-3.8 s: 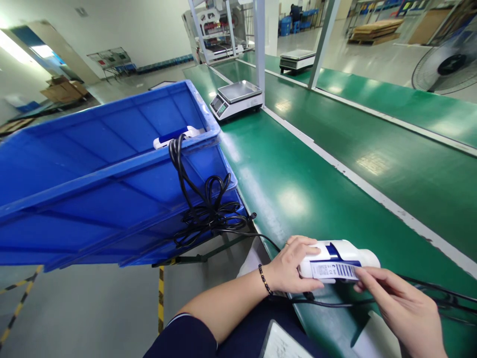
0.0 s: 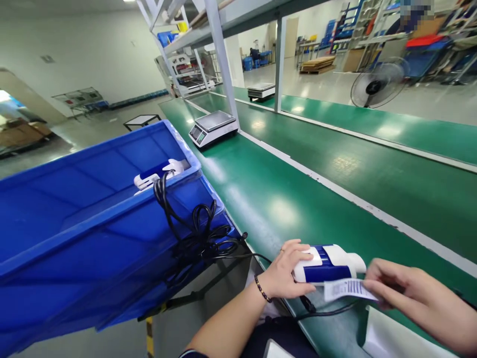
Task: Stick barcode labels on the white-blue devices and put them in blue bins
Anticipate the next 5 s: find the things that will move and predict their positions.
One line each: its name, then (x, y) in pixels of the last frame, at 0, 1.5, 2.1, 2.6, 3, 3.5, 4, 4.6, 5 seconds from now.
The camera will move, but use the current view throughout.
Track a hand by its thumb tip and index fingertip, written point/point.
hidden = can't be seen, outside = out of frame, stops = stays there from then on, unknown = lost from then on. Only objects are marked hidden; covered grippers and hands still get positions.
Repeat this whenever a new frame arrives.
white-blue corded device: (328, 264) (319, 260) (319, 261) (319, 260) (319, 260) (318, 260) (317, 259) (318, 259) (308, 259)
barcode label: hidden (325, 269) (325, 269) (325, 269) (325, 268) (325, 268) (324, 267) (321, 266) (313, 265)
left hand: (318, 295)/(314, 259) (316, 288)/(311, 253) (318, 288)/(311, 254) (318, 288)/(311, 254) (317, 287)/(311, 254) (318, 291)/(310, 253) (310, 270)/(310, 254) (316, 287)/(309, 253) (312, 285)/(308, 252)

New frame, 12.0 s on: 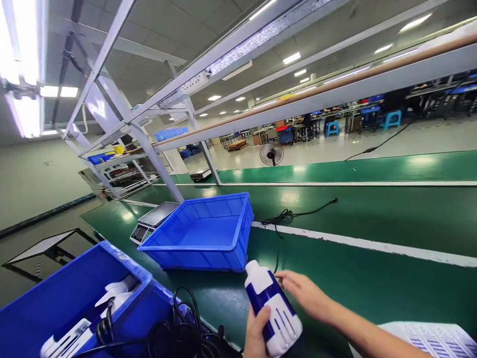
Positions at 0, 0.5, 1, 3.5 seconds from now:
white-blue corded device: (271, 308) (268, 322) (287, 286) (301, 318)
left hand: (269, 304)/(261, 286) (276, 343)/(257, 284) (289, 309)/(285, 270) (307, 349)/(285, 316)
right hand: (280, 286)/(271, 271) (327, 262)/(325, 257) (416, 315)/(409, 318) (337, 307)/(342, 308)

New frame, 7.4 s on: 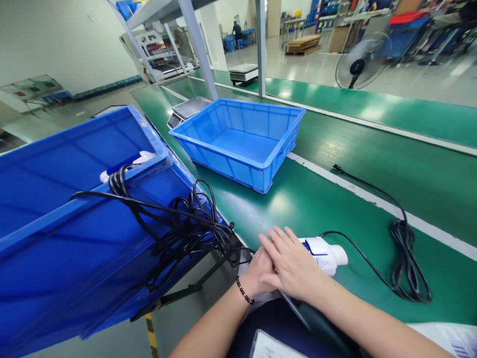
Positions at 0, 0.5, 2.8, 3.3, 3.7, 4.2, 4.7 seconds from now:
white-blue corded device: hidden (305, 255) (71, 227) hidden hidden hidden hidden
wide barcode label sheet: (443, 340) (443, 340) hidden hidden outside (390, 308) (366, 299)
right hand: (258, 277)/(260, 237) (323, 272)/(315, 232) unknown

